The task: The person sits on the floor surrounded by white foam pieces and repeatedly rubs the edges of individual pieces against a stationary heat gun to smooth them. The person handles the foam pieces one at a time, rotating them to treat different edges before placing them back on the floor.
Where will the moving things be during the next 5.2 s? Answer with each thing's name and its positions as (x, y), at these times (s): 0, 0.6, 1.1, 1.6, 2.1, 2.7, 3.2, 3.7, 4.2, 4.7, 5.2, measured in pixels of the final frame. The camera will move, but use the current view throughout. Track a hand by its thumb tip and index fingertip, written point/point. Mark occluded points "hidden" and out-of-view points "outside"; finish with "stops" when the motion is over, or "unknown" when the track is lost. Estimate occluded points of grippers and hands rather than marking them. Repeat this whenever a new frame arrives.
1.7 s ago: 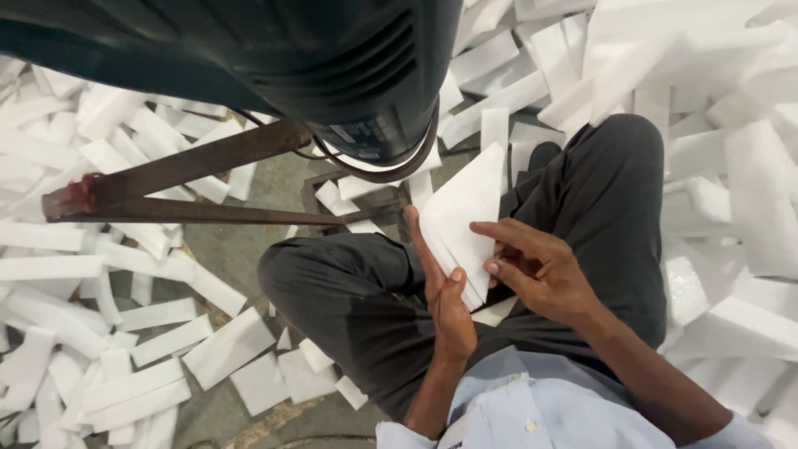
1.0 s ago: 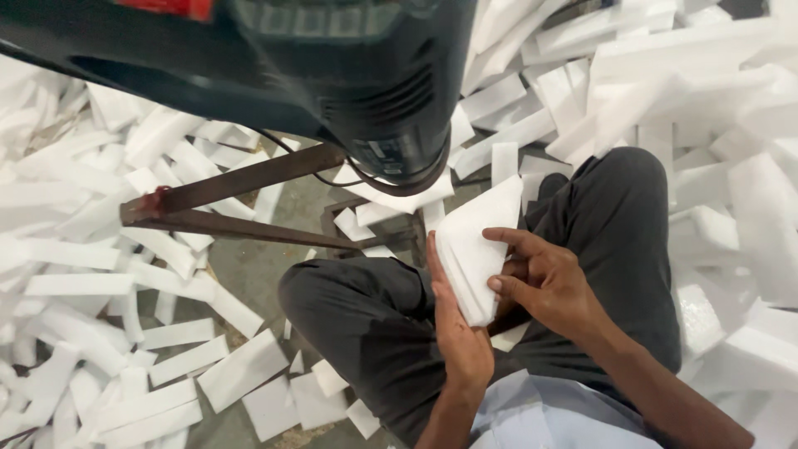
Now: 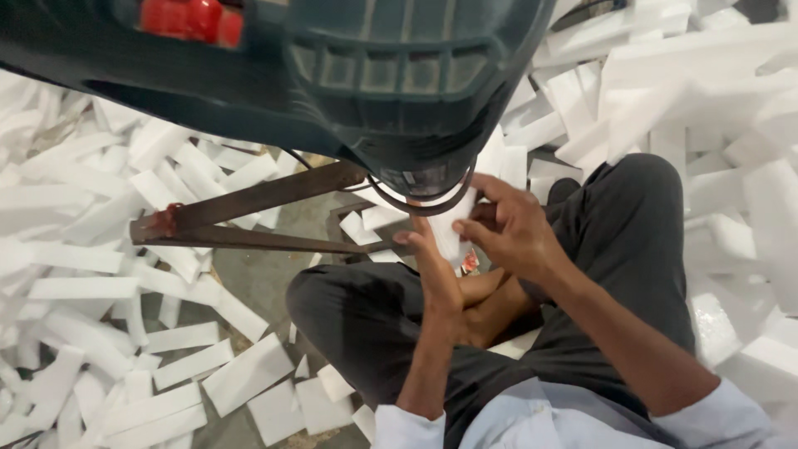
white foam corner piece: (454, 218) (483, 257) (493, 226) (481, 222) (406, 234) (495, 305) hidden hidden hidden hidden hidden
white foam corner piece: (617, 127) (617, 127) (617, 127) (617, 127) (617, 127) (617, 127) (617, 127) (628, 117) (567, 256) (547, 260) (524, 256)
left hand: (403, 236)/(419, 195) (460, 287)/(448, 251) (366, 231)/(440, 220) (417, 204)/(429, 219) (324, 242)/(348, 232) (407, 291)/(436, 308) (389, 284)/(410, 292) (413, 286)/(424, 288) (520, 286)/(519, 250) (513, 287)/(502, 248) (515, 298)/(481, 249)
right hand: (457, 225)/(456, 184) (524, 281)/(516, 225) (526, 249)/(530, 200) (511, 246)/(512, 191) (433, 245)/(440, 158) (511, 307)/(501, 241) (655, 111)/(695, 100) (676, 121)/(669, 118) (597, 224)/(602, 178) (569, 265)/(581, 261) (541, 308)/(547, 266)

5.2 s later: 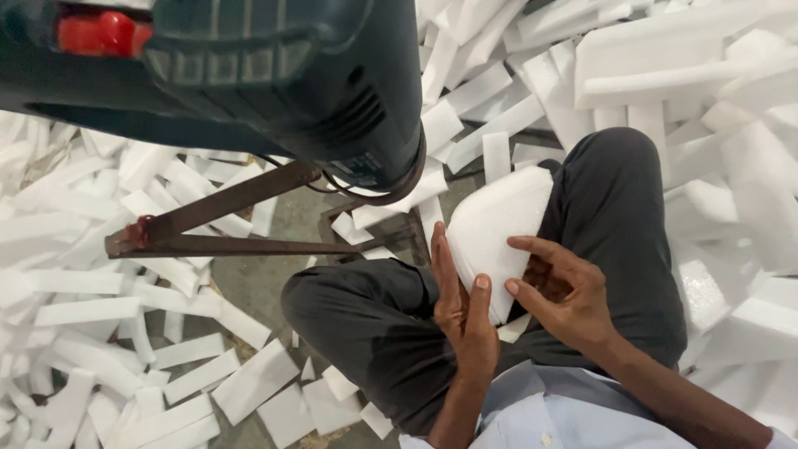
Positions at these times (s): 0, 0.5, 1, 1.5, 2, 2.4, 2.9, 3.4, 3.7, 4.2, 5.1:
white foam corner piece: (496, 237) (486, 240) (465, 242) (431, 195) (456, 215) (461, 240) (480, 300) (451, 244) (462, 271) (493, 281) (484, 259)
left hand: (481, 278)/(443, 233) (463, 286)/(432, 234) (378, 309)/(410, 237) (335, 202)/(380, 145) (401, 247)/(415, 205) (449, 266)/(428, 236) (425, 286)/(460, 279) (378, 237)/(406, 212) (425, 269)/(425, 244) (456, 271)/(457, 250) (476, 300)/(437, 250)
right hand: (512, 286)/(515, 243) (501, 286)/(502, 239) (484, 275)/(481, 228) (431, 164)/(423, 128) (452, 232)/(455, 190) (473, 264)/(463, 228) (494, 284)/(481, 261) (451, 215)/(449, 185) (463, 244)/(462, 215) (504, 281)/(499, 276) (493, 258)/(488, 247)

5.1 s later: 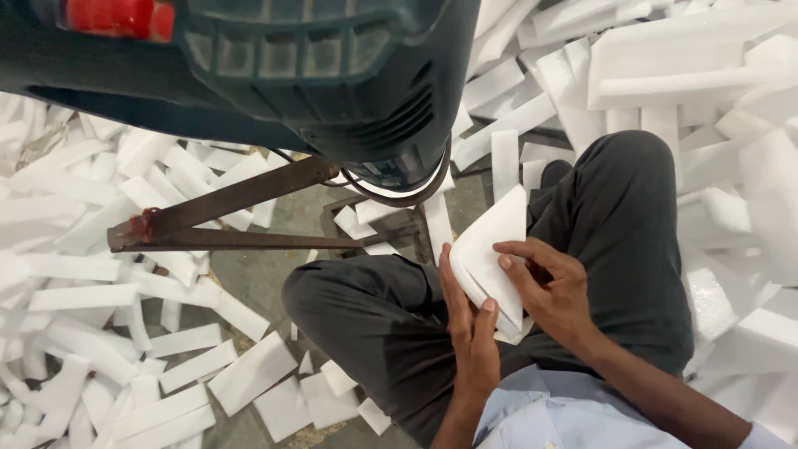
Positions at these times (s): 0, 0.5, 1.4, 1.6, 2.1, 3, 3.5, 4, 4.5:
white foam corner piece: (491, 259) (481, 257) (474, 254) (467, 243) (467, 244) (467, 247) (510, 284) (484, 177) (390, 235)
left hand: (485, 302)/(446, 250) (480, 311)/(434, 257) (409, 313)/(433, 255) (391, 306)/(425, 239) (344, 196)/(389, 161) (459, 287)/(428, 252) (462, 307)/(470, 284) (351, 231)/(392, 208) (307, 264)/(334, 251)
right hand: (503, 259)/(498, 248) (503, 288)/(492, 253) (496, 288)/(485, 238) (489, 275)/(478, 221) (439, 169)/(435, 149) (468, 282)/(457, 239) (543, 296)/(513, 232) (508, 197)/(517, 139) (431, 241)/(423, 171)

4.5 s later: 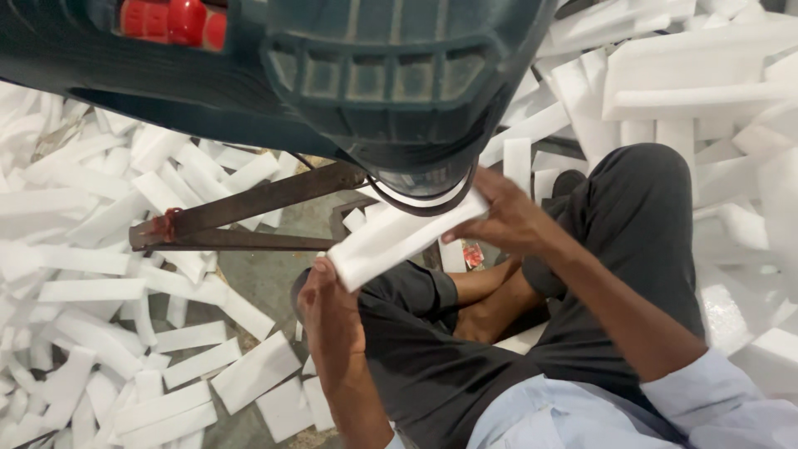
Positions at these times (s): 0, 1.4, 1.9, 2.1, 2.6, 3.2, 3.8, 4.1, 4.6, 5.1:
white foam corner piece: hidden outside outside outside (609, 217) (513, 242) (494, 253) (493, 253) (490, 252) (486, 211)
left hand: (318, 264)/(344, 251) (600, 230)/(612, 221) (632, 229)/(632, 202) (599, 216)/(590, 179) (551, 276)/(536, 232) (484, 294)/(472, 258) (465, 297)/(449, 255) (460, 294)/(443, 252) (454, 297)/(442, 253) (392, 276)/(428, 207)
right hand: (443, 244)/(436, 174) outside outside outside (661, 186)/(668, 182) (549, 249)/(550, 240) (515, 297)/(511, 266) (515, 299)/(509, 266) (513, 295)/(506, 261) (504, 242)/(499, 205)

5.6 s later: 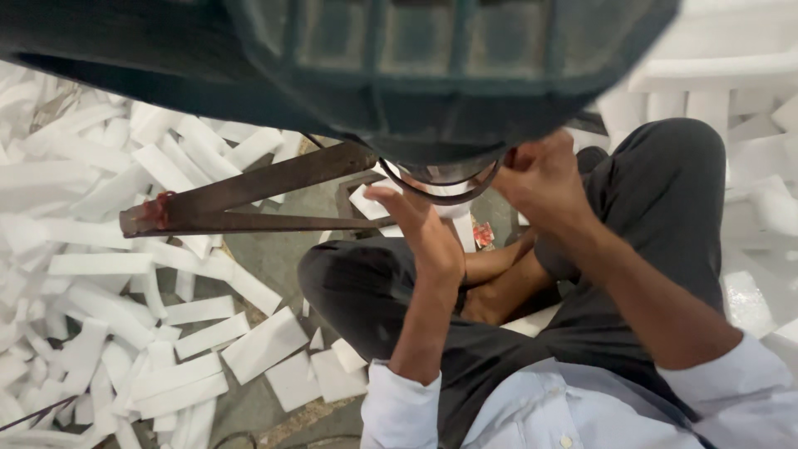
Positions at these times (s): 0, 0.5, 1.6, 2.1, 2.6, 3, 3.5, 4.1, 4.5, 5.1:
white foam corner piece: (487, 215) (480, 228) (501, 267) (471, 239) (470, 258) (515, 296) (520, 291) (480, 259) (483, 285) (526, 252)
left hand: (370, 199)/(398, 150) (418, 257)/(439, 212) (444, 270)/(441, 245) (420, 224)/(418, 204) (456, 224)/(446, 226) (469, 269)/(476, 249) (484, 294)/(472, 253) (439, 259)/(430, 226) (426, 252)/(446, 251) (473, 282)/(470, 252)
right hand: (478, 165)/(489, 174) (478, 243)/(474, 212) (492, 250)/(495, 224) (472, 207)/(475, 184) (491, 263)/(482, 234) (516, 275)/(524, 255) (553, 243)/(548, 217) (505, 252)/(498, 212) (505, 307)/(488, 276) (552, 250)/(551, 237)

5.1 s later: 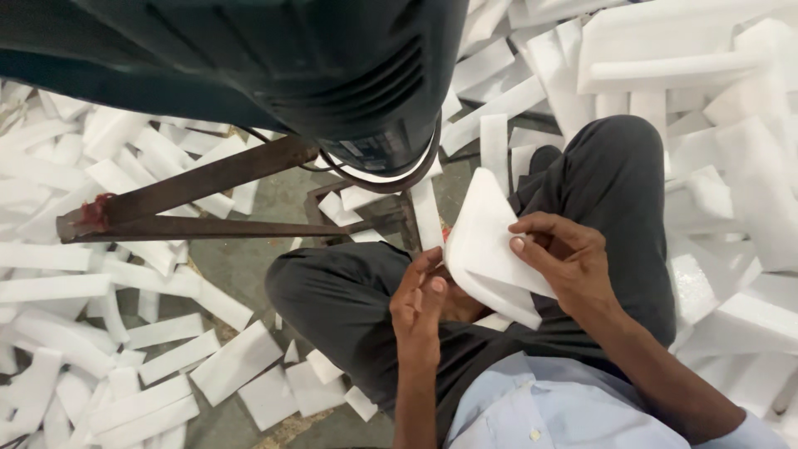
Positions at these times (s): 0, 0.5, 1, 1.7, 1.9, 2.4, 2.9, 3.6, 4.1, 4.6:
white foam corner piece: (491, 247) (462, 263) (474, 265) (467, 265) (463, 265) (459, 263) (446, 236) (440, 216) (456, 242) (487, 249)
left hand: (441, 278)/(437, 250) (432, 270)/(413, 245) (452, 285)/(432, 264) (462, 312)/(420, 260) (462, 313)/(416, 257) (395, 311)/(410, 250) (361, 303)/(387, 226) (378, 262)/(392, 206) (392, 292)/(409, 226) (455, 284)/(444, 249)
right hand: (515, 243)/(513, 231) (489, 297)/(479, 277) (492, 281)/(486, 263) (487, 303)/(475, 259) (483, 300)/(471, 257) (477, 291)/(465, 251) (469, 263)/(459, 221) (440, 245)/(431, 209) (464, 274)/(457, 233) (505, 275)/(513, 222)

